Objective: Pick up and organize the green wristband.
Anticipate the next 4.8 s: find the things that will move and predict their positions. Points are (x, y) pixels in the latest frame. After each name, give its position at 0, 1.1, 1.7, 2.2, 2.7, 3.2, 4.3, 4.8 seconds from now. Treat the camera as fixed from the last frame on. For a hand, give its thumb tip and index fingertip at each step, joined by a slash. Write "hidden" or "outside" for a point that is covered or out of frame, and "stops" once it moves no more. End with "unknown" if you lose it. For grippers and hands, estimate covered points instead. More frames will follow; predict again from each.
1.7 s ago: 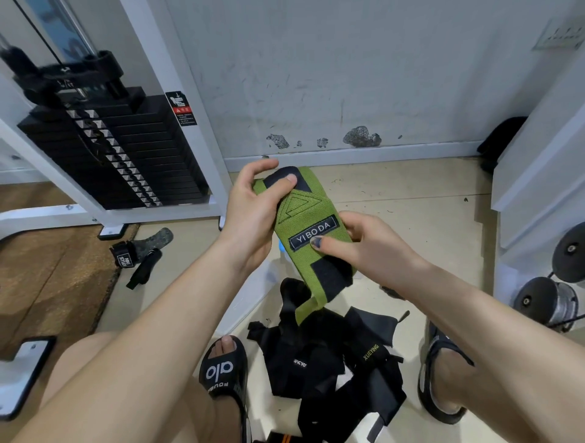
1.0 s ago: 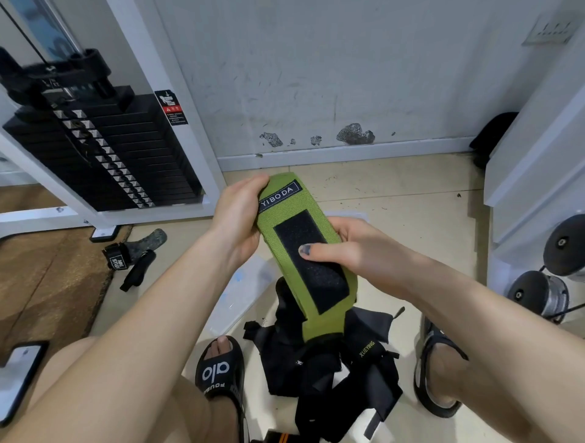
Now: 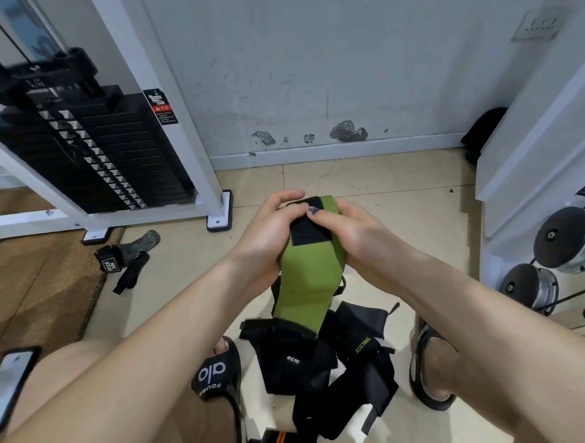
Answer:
green wrist wrap: (311, 258) (329, 240) (305, 246) (296, 232) (287, 221) (278, 221) (310, 227) (321, 238)
left hand: (303, 204)/(306, 191) (295, 231)/(317, 193) (295, 195)/(293, 199) (297, 184)/(317, 190) (280, 173)/(296, 174) (276, 167)/(290, 172) (298, 183)/(316, 177) (285, 181)/(308, 177)
right hand: (309, 212)/(298, 214) (329, 194)/(327, 196) (326, 217)/(323, 192) (311, 224)/(319, 207) (288, 277)/(292, 266) (331, 284)/(313, 275) (320, 191)/(341, 218) (329, 189)/(357, 202)

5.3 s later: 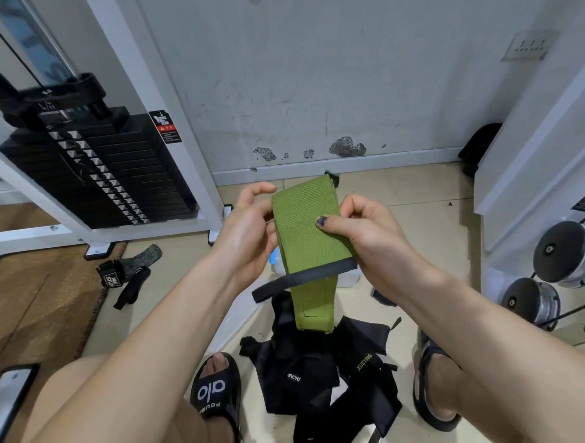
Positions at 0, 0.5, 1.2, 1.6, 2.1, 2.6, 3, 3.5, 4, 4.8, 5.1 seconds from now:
green wrist wrap: (312, 242) (318, 247) (313, 253) (315, 264) (308, 265) (312, 253) (317, 253) (314, 253) (320, 258) (317, 260) (327, 256)
left hand: (275, 210)/(285, 190) (299, 195)/(296, 190) (301, 204)/(308, 198) (310, 214)/(321, 209) (316, 200)/(306, 206) (312, 201)/(302, 197) (315, 201)/(309, 197) (317, 204)/(304, 198) (319, 208)/(308, 200) (315, 212)/(320, 206) (321, 209)/(318, 193)
right hand: (317, 221)/(350, 227) (320, 226)/(350, 227) (348, 186)/(342, 189) (332, 208)/(320, 203) (321, 230)/(333, 174) (331, 203)/(334, 180) (331, 207)/(329, 199) (333, 210)/(328, 202) (336, 212)/(334, 203) (332, 209)/(327, 205) (333, 212)/(331, 198)

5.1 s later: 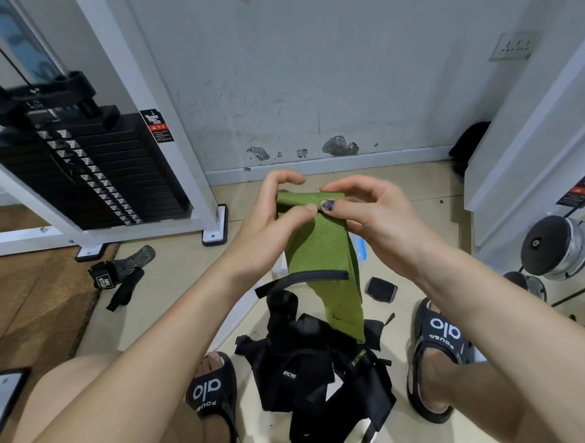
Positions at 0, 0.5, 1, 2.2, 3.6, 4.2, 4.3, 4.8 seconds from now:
green wrist wrap: (319, 251) (307, 249) (321, 256) (319, 248) (322, 251) (322, 246) (323, 246) (319, 256)
left hand: (313, 204)/(310, 189) (308, 204)/(305, 193) (306, 214)/(310, 199) (310, 199)/(306, 193) (310, 203)/(306, 200) (310, 203)/(308, 203) (308, 190)/(318, 201) (309, 209)/(306, 212)
right hand: (325, 208)/(322, 194) (326, 204)/(323, 189) (323, 209)/(317, 199) (322, 212)/(317, 193) (327, 232)/(325, 195) (315, 208)/(313, 205) (318, 205)/(315, 198) (313, 207)/(317, 201)

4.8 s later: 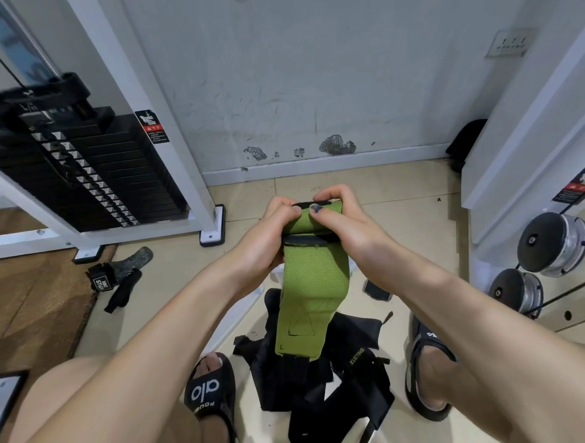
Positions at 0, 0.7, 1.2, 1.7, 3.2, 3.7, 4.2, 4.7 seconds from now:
green wrist wrap: (314, 256) (324, 248) (323, 245) (317, 247) (309, 244) (310, 242) (300, 253) (301, 240)
left hand: (303, 208)/(300, 211) (281, 198)/(307, 203) (289, 214)/(289, 223) (300, 230)/(288, 219) (296, 211)/(302, 196) (303, 206)/(305, 190) (293, 211)/(299, 196) (292, 188)/(305, 203)
right hand: (307, 206)/(311, 201) (317, 189)/(318, 201) (322, 189)/(322, 203) (316, 194)/(319, 206) (311, 227)/(308, 190) (311, 213)/(308, 198) (305, 220)/(303, 201) (306, 219)/(307, 200)

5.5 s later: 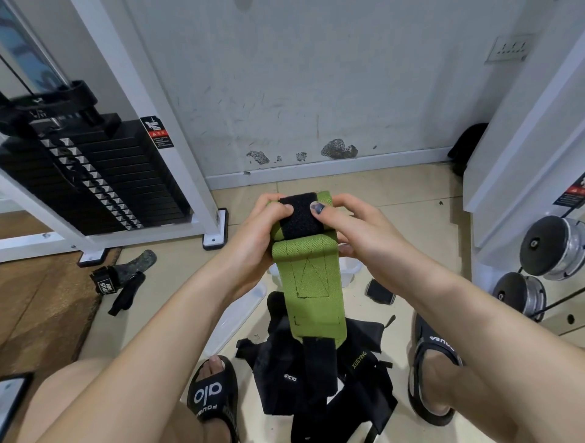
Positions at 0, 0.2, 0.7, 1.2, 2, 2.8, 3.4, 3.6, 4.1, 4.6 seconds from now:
green wrist wrap: (305, 248) (305, 235) (304, 248) (306, 244) (308, 243) (305, 243) (308, 232) (308, 229) (302, 234) (290, 219)
left hand: (293, 209)/(297, 200) (294, 188)/(306, 204) (290, 193)/(315, 210) (298, 204)/(302, 207) (294, 191)/(322, 217) (302, 207)/(320, 218) (309, 213)/(305, 202) (296, 190)/(318, 207) (294, 197)/(324, 215) (289, 203)/(274, 199)
right hand: (313, 205)/(312, 213) (310, 211)/(314, 207) (310, 213)/(311, 201) (319, 196)/(308, 200) (315, 208)/(317, 194) (309, 247)/(316, 205) (315, 223)/(313, 195) (317, 234)/(312, 193) (310, 251)/(307, 204) (311, 232)/(302, 239)

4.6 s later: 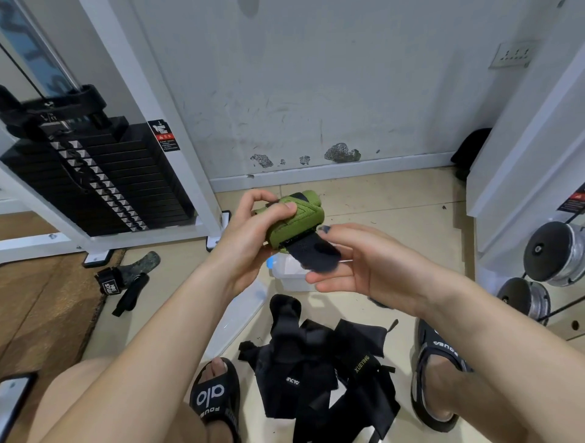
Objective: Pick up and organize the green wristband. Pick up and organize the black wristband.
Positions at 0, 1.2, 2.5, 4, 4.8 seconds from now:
green wrist wrap: (296, 222) (320, 242) (406, 290) (400, 299) (400, 299)
black wristband with yellow lettering: (360, 354) (360, 354) (360, 354) (345, 344) (280, 338)
left hand: (295, 207)/(280, 202) (319, 218)/(314, 227) (375, 299)/(367, 287) (328, 366)/(334, 326) (284, 279)/(289, 284)
right hand: (317, 235)/(307, 243) (333, 219)/(332, 211) (414, 304)/(417, 290) (350, 339)/(359, 343) (332, 305)/(324, 309)

